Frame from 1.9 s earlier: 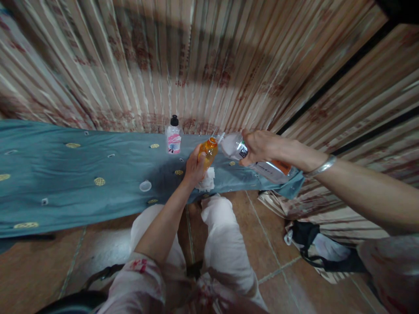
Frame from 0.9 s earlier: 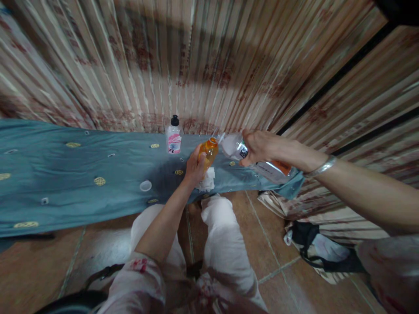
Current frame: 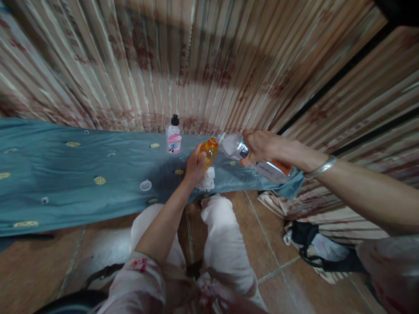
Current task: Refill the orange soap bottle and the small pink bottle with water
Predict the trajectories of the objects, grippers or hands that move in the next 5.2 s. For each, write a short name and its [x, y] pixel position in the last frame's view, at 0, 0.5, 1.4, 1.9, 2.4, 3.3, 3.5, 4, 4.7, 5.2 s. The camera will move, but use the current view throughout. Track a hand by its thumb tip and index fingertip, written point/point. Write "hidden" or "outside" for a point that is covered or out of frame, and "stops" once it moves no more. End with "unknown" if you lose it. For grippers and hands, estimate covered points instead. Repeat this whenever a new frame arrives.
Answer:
right hand: [240, 163]/[245, 143] [240, 162]/[244, 143] [241, 162]/[245, 143] [240, 163]/[244, 142] [239, 163]/[242, 141] stops

